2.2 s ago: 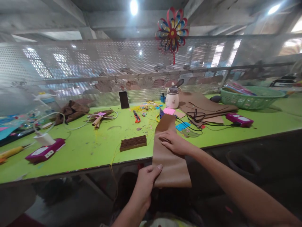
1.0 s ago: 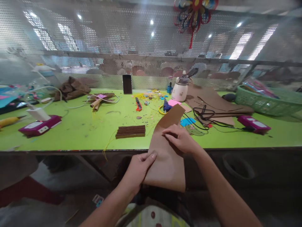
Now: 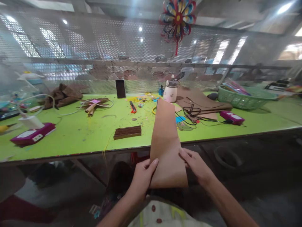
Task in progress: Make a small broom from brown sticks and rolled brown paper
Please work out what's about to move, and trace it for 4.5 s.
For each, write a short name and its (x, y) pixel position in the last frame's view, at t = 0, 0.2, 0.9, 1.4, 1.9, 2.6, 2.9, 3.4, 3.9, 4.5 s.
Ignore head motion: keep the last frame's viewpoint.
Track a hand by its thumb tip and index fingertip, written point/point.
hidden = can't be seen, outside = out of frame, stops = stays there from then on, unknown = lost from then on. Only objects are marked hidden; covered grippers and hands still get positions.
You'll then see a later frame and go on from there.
brown paper sheet: (167, 148) (168, 152) (163, 161) (159, 163) (154, 161) (145, 159) (154, 163) (153, 175) (163, 140) (162, 138)
left hand: (160, 161)/(163, 164) (160, 164)/(164, 167) (156, 144)/(159, 140) (155, 151)/(158, 146) (148, 147)/(152, 142) (142, 144)/(143, 140) (147, 146)/(149, 143) (152, 152)/(157, 145) (135, 153)/(145, 144) (158, 152)/(156, 146)
right hand: (178, 151)/(176, 159) (172, 152)/(167, 155) (170, 155)/(163, 156) (180, 135)/(180, 126) (179, 134)/(175, 138) (155, 193)/(150, 184) (166, 144)/(171, 139) (164, 169)/(162, 167) (169, 145)/(169, 141) (167, 148)/(167, 144)

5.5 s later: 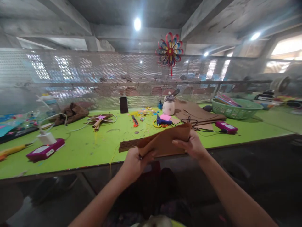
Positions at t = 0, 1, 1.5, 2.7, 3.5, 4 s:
brown paper sheet: (164, 141) (163, 136) (163, 137) (160, 139) (158, 144) (162, 145)
left hand: (157, 152)/(157, 149) (156, 138)/(155, 133) (158, 140)/(157, 136) (154, 141)/(156, 138) (147, 145)/(147, 136) (152, 152)/(157, 153)
right hand: (172, 142)/(171, 137) (174, 131)/(175, 112) (168, 132)/(169, 129) (170, 135)/(167, 133) (168, 139)/(169, 132) (168, 140)/(167, 132)

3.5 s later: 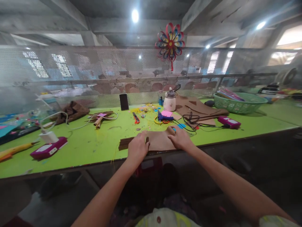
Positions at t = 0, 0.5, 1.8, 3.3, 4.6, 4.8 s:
left hand: (148, 142)/(148, 133) (154, 148)/(158, 150) (154, 145)/(156, 144) (152, 147)/(153, 150) (157, 163)/(157, 150) (157, 171)/(162, 153)
right hand: (169, 135)/(170, 128) (169, 136)/(168, 128) (179, 158)/(177, 142) (174, 154)/(171, 144) (165, 153)/(154, 148) (171, 152)/(162, 151)

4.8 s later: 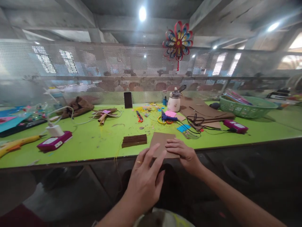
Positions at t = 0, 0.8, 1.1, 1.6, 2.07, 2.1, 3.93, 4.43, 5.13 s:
brown paper sheet: (163, 144) (168, 140) (166, 137) (168, 137) (168, 138) (168, 138) (163, 135) (164, 135) (166, 136)
orange and black utility knife: (139, 117) (139, 117) (139, 117) (139, 117) (139, 117) (139, 117) (139, 117) (142, 114) (197, 136)
left hand: (161, 171)/(167, 154) (166, 156)/(169, 149) (165, 152)/(167, 149) (169, 160)/(168, 148) (164, 161)/(163, 150) (164, 160)/(163, 150) (166, 148)/(165, 148) (166, 149)/(165, 146) (164, 135)/(162, 139)
right hand: (175, 153)/(166, 151) (182, 154)/(172, 149) (179, 150)/(170, 145) (174, 161)/(172, 148) (183, 159)/(179, 147) (183, 159)/(180, 147) (146, 117)/(148, 120) (138, 114)/(140, 114) (194, 138)/(192, 136)

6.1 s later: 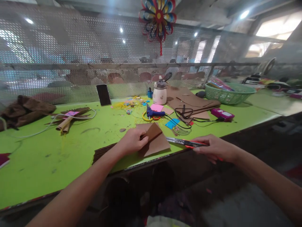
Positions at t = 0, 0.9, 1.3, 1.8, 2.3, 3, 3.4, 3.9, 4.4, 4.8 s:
orange and black utility knife: (190, 144) (190, 144) (191, 147) (187, 148) (189, 153) (189, 155) (187, 159) (180, 162) (166, 165) (156, 164)
left hand: (148, 138)/(140, 143) (147, 138)/(139, 142) (148, 139)/(141, 143) (152, 144)/(152, 144) (152, 138)/(155, 140) (154, 141)/(159, 137) stops
right hand: (195, 150)/(188, 147) (193, 149)/(188, 148) (196, 153)/(188, 152) (190, 153)/(179, 144) (191, 157)/(179, 147) (190, 162)/(179, 151) (191, 166)/(179, 155) (184, 169)/(173, 157) (171, 171)/(161, 160) (161, 171)/(151, 161)

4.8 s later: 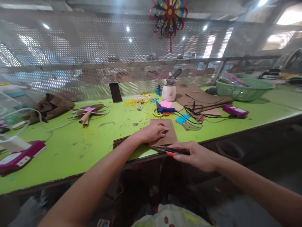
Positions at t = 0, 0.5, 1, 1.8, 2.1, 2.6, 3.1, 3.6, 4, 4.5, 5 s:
brown paper sheet: (164, 134) (165, 133) (165, 132) (157, 125) (154, 121) (164, 138) (171, 144) (169, 139) (168, 136) (170, 140) (169, 141)
orange and black utility knife: (172, 151) (191, 149) (208, 142) (211, 142) (211, 136) (205, 127) (200, 138) (195, 137) (190, 140) (194, 142) (206, 141)
left hand: (165, 135)/(169, 132) (167, 137)/(168, 134) (158, 152)/(164, 149) unknown
right hand: (176, 158)/(165, 150) (197, 155)/(185, 144) (207, 143)/(199, 137) (211, 144)/(203, 137) (209, 136)/(203, 130) (197, 127)/(193, 125) (193, 139)/(188, 135) (186, 142)/(187, 136) (181, 146)/(183, 142) (185, 146)/(186, 143) (211, 149)/(204, 137)

